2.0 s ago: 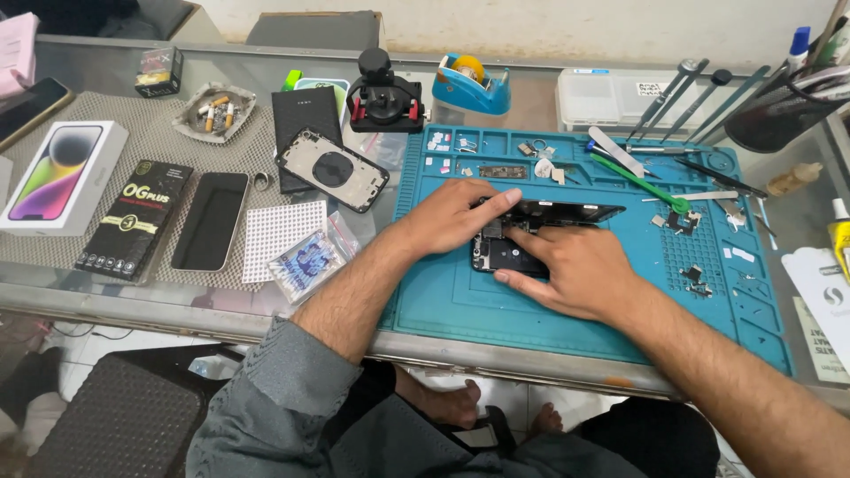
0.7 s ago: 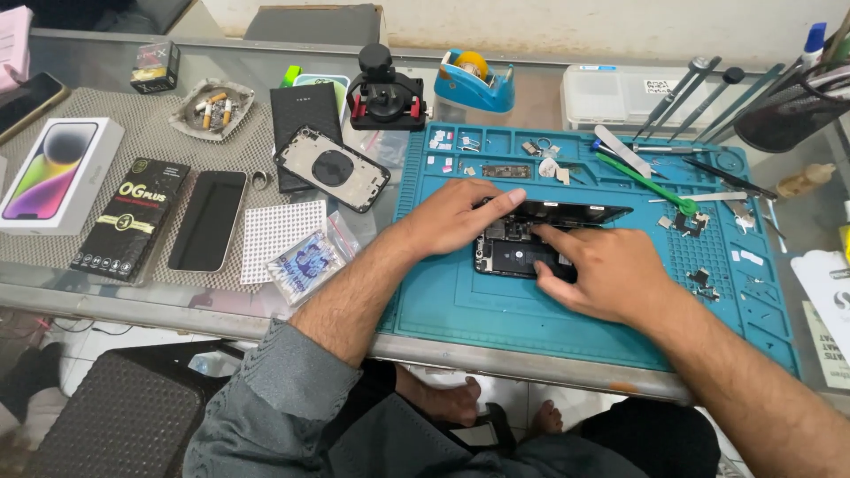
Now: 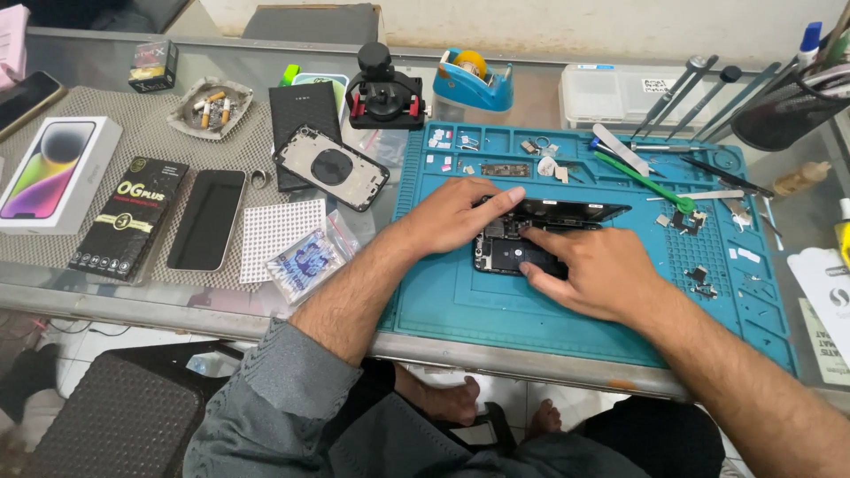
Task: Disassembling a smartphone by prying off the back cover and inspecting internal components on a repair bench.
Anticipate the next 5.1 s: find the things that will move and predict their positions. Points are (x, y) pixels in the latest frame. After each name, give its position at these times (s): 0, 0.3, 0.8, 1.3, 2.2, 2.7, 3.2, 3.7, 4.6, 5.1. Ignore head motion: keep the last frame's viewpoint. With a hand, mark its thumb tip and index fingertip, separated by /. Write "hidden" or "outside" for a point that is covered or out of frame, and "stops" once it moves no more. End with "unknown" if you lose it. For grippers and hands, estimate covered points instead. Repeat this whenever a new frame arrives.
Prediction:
right hand: (525, 266)/(526, 233) (527, 263)/(531, 227) (529, 272)/(531, 230) (544, 278)/(545, 241) (612, 278)/(591, 256) (599, 276)/(595, 258) (600, 276)/(599, 260) (605, 268)/(600, 250) (620, 263)/(601, 250) (635, 217)/(645, 218)

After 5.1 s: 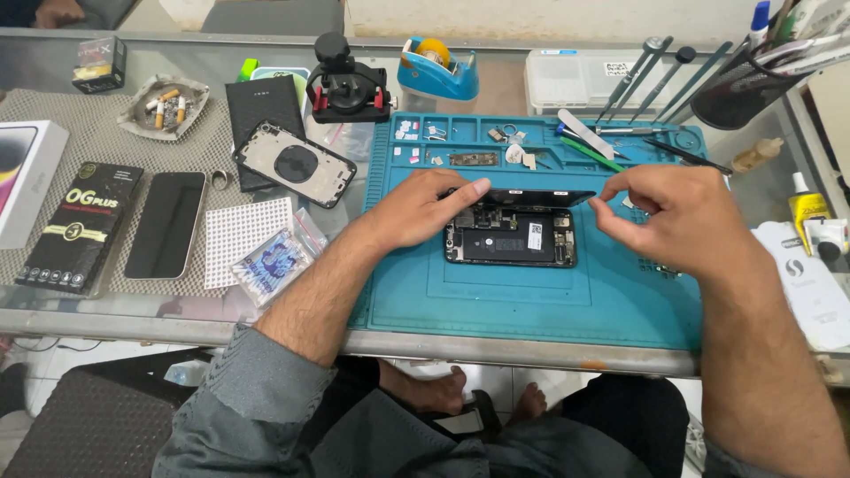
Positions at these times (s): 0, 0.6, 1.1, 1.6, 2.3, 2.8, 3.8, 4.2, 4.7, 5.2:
right hand: (600, 202)/(610, 203) (600, 245)/(580, 225) (583, 259)/(551, 227) (596, 249)/(571, 221) (590, 252)/(554, 224) (584, 260)/(559, 240) (577, 257)/(562, 246) stops

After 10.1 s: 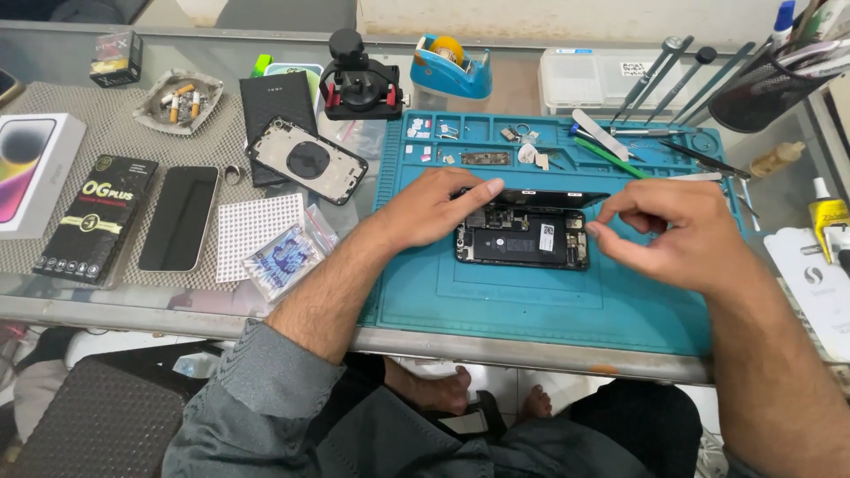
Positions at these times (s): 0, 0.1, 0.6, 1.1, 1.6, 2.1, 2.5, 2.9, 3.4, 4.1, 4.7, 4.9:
left hand: (498, 185)/(497, 199) (497, 185)/(499, 200) (499, 205)/(496, 213) (495, 256)/(494, 207) (490, 269)/(495, 206) (488, 276)/(496, 206) (488, 277)/(495, 200) (491, 275)/(498, 204) (503, 274)/(494, 208) (504, 271)/(489, 200) (320, 396)/(307, 405) (317, 419)/(311, 437)
right hand: (590, 223)/(603, 230) (599, 210)/(616, 219) (620, 192)/(626, 200) (623, 195)/(621, 195) (618, 210)/(613, 209) (584, 197)/(594, 198) (588, 182)/(591, 174) (559, 198)/(568, 169) (526, 298)/(527, 200) (530, 275)/(529, 202) (520, 273)/(520, 195) (516, 270)/(519, 195)

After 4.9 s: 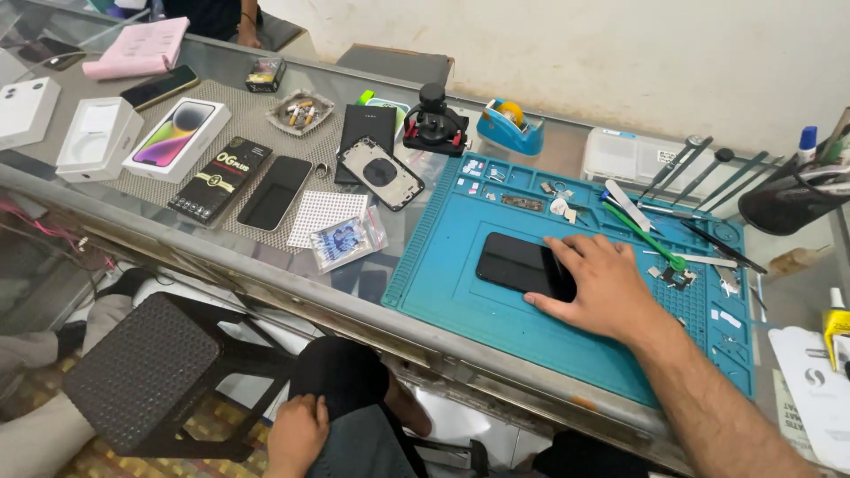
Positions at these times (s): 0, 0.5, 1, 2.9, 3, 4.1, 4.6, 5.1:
left hand: (325, 400)/(315, 416) (365, 423)/(355, 427) (404, 425)/(389, 404) outside outside (525, 263)/(536, 217) (524, 242)/(528, 217) (524, 232)/(519, 220)
right hand: (529, 300)/(547, 239) (529, 303)/(533, 239) (544, 303)/(570, 241) (556, 303)/(599, 274) (552, 301)/(595, 274) (557, 301)/(588, 277) (574, 306)/(578, 311) (572, 307)/(576, 314)

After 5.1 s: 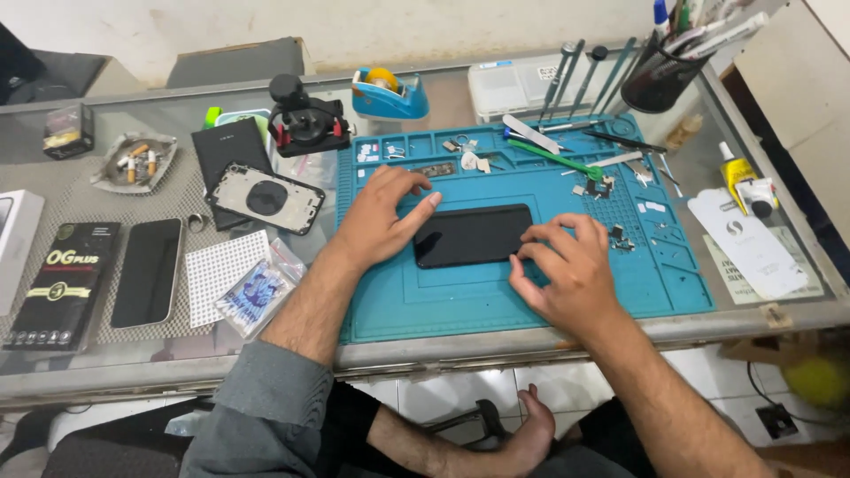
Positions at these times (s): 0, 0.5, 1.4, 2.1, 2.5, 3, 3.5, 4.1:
left hand: (441, 198)/(431, 187) (433, 191)/(423, 186) (364, 157)/(353, 180) (365, 166)/(353, 185) (369, 168)/(355, 186) (371, 173)/(353, 188) (375, 173)/(357, 188) (370, 164)/(350, 186)
right hand: (516, 253)/(523, 260) (518, 254)/(522, 259) (475, 250)/(477, 239) (343, 232)/(350, 188) (353, 228)/(351, 181) (341, 252)/(339, 196) (347, 251)/(343, 197) (342, 232)/(346, 185)

